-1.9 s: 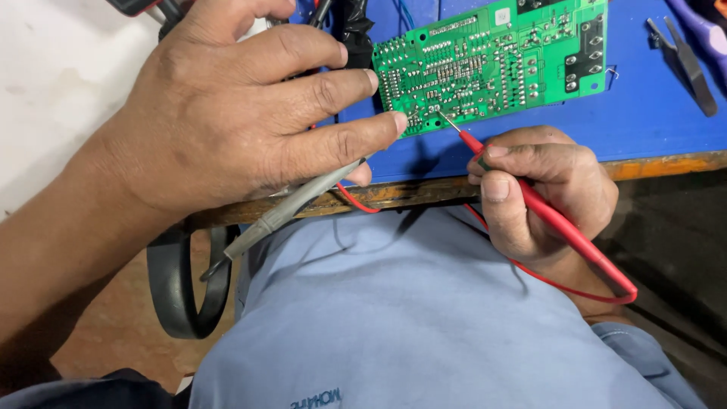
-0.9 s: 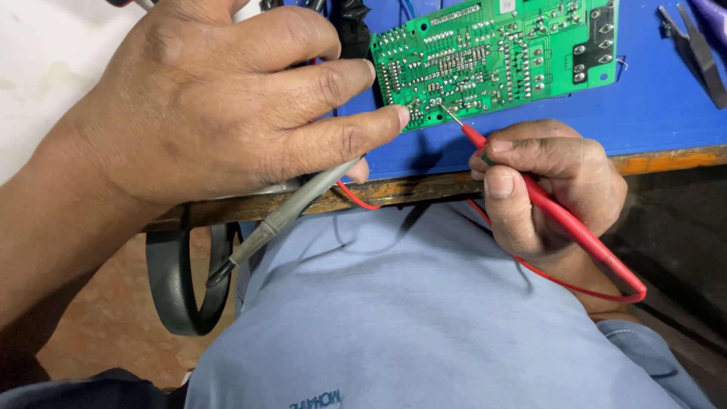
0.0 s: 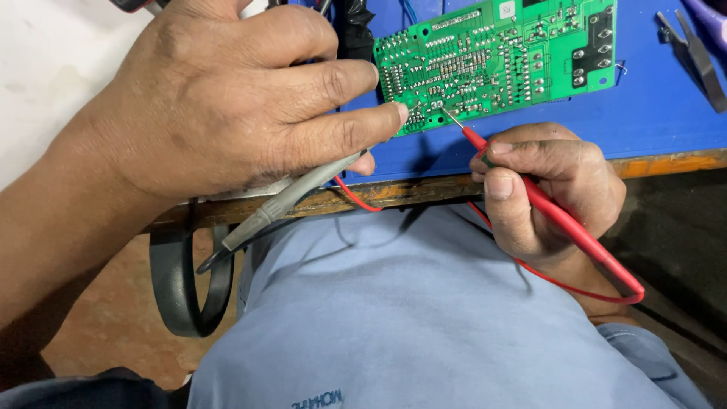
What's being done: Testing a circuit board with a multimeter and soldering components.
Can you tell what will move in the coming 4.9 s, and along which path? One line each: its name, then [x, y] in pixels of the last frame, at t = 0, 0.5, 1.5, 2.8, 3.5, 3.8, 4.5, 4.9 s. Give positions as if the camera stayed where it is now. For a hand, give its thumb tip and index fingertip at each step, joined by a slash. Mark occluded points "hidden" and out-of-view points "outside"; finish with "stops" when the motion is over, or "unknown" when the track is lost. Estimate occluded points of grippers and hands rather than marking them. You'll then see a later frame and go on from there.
grey multimeter probe: [298, 192] [300, 199] [307, 203] [318, 196] [318, 197] [318, 197] [300, 202] [296, 204]
left hand: [378, 95]/[383, 112] [383, 104]/[382, 115] [383, 112]/[404, 122] [389, 165]/[396, 120] [381, 138]/[395, 126] [390, 165]/[396, 120] [382, 105]/[393, 120] [378, 119]/[386, 121]
right hand: [498, 177]/[498, 153] [494, 175]/[497, 155] [500, 175]/[497, 160] [505, 166]/[509, 156] [506, 165]/[513, 155] [506, 164]/[511, 153] [498, 170]/[499, 156] [495, 171]/[496, 159]

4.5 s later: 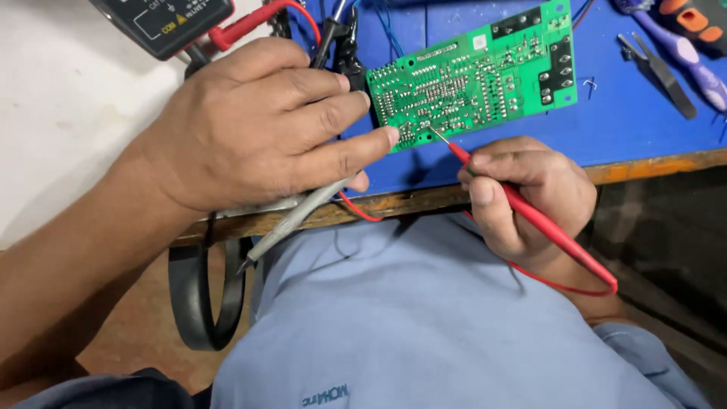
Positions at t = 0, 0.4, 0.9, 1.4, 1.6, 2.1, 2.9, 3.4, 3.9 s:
grey multimeter probe: [304, 209] [301, 211] [312, 211] [322, 210] [320, 211] [329, 210] [328, 211] stops
left hand: [374, 123]/[385, 136] [372, 136]/[379, 137] [365, 156]/[381, 145] [376, 181]/[386, 148] [373, 179]/[386, 148] [378, 167]/[389, 147] [372, 147]/[393, 147] [376, 150]/[389, 147] [378, 177]/[394, 151]
right hand: [481, 178]/[482, 166] [479, 180]/[480, 169] [486, 178]/[489, 168] [488, 177]/[495, 163] stops

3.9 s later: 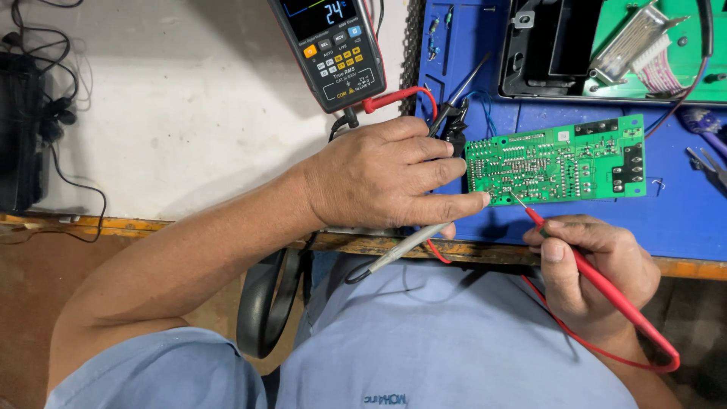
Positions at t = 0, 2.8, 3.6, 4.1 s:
red multimeter probe: [591, 273] [665, 307] [692, 288] [688, 278]
grey multimeter probe: [412, 241] hidden [363, 239] [365, 242]
green circuit board: [557, 162] [557, 162] [557, 162] [526, 199]
right hand: [553, 239]/[561, 229] [659, 288]/[689, 232] [686, 275]/[714, 239] [678, 260]/[700, 234]

